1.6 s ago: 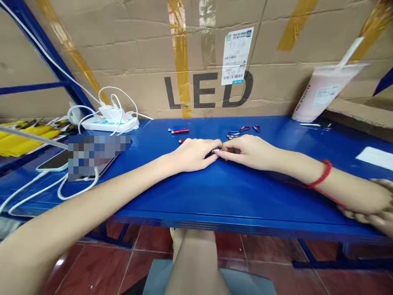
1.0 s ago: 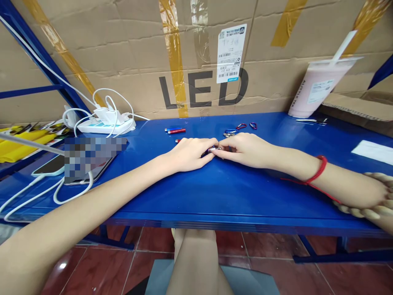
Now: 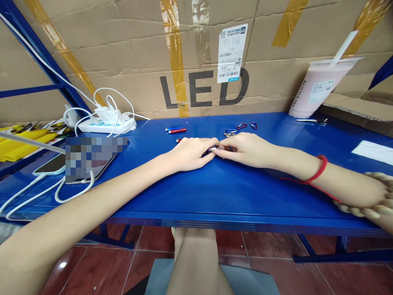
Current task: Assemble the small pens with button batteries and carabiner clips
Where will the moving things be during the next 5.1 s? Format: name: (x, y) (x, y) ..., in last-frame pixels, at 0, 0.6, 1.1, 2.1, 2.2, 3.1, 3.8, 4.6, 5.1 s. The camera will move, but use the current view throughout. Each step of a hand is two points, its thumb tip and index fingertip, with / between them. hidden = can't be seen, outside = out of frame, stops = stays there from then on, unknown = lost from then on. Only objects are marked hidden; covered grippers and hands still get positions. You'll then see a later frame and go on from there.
right hand: (214, 152)/(226, 158) (214, 152)/(225, 158) (215, 152)/(223, 158) (214, 153)/(223, 158) (214, 152)/(224, 157) (215, 151)/(222, 156) (217, 153)/(224, 159) (211, 145)/(221, 159) (213, 144)/(220, 160)

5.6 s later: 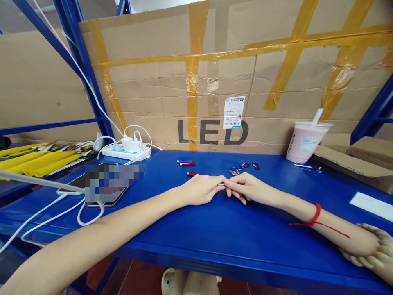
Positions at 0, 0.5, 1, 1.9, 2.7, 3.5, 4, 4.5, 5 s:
small metallic pen with silver end cap: (222, 184) (222, 184) (220, 177) (222, 178) (223, 182) (222, 179) stops
left hand: (225, 187)/(225, 191) (226, 188)/(226, 192) (220, 176)/(221, 178) (223, 179)/(226, 180) (223, 183)/(223, 183) (222, 181)/(223, 180) (221, 176)/(224, 174) (223, 179)/(224, 179) (223, 179)/(225, 178)
right hand: (223, 182)/(229, 198) (222, 184)/(229, 199) (221, 182)/(225, 185) (225, 179)/(229, 177) (228, 181)/(229, 182) (225, 181)/(229, 183) (224, 178)/(227, 178) stops

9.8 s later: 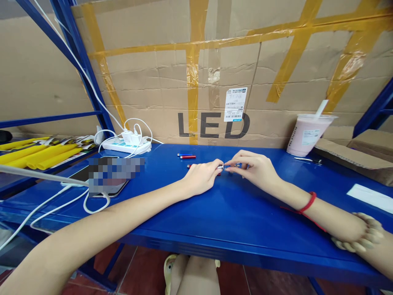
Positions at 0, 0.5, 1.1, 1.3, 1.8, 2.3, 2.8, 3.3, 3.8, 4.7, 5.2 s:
left hand: (221, 169)/(221, 167) (225, 177)/(224, 175) (223, 176)/(224, 176) (224, 176)/(227, 175) (223, 176)/(226, 174) (224, 177)/(227, 176) (224, 177)/(226, 176) (223, 176)/(225, 176) stops
right hand: (227, 167)/(226, 167) (227, 175)/(230, 176) (226, 178)/(230, 177) (226, 177)/(228, 177) (225, 174)/(229, 177) (225, 173)/(229, 177) (224, 175)/(229, 176) (224, 176)/(229, 177) (223, 172)/(231, 178) stops

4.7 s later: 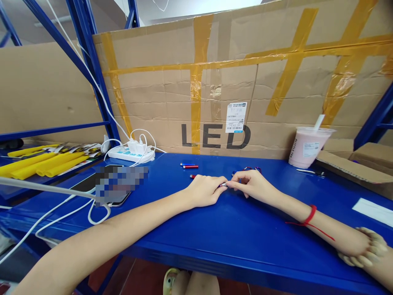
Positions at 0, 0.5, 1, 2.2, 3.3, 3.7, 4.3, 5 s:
left hand: (226, 187)/(227, 186) (226, 185)/(226, 184) (224, 179)/(224, 179) (226, 183)/(229, 183) (225, 182)/(233, 177) (223, 181)/(227, 177) (223, 179)/(225, 178) (225, 182)/(226, 182)
right hand: (226, 184)/(233, 189) (225, 182)/(231, 187) (230, 179)/(227, 175) (229, 182)/(230, 184) (227, 179)/(229, 184) (227, 178)/(228, 184) (228, 179)/(229, 178) (229, 179)/(231, 180)

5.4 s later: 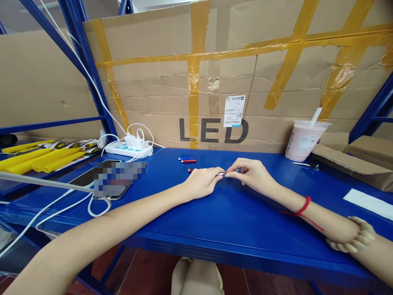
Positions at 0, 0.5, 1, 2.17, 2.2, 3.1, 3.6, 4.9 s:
right hand: (225, 173)/(228, 175) (225, 173)/(228, 176) (225, 173)/(229, 176) (224, 173)/(228, 177) (224, 173)/(228, 177) (224, 174)/(228, 178) (223, 175)/(228, 179) (223, 177)/(228, 183)

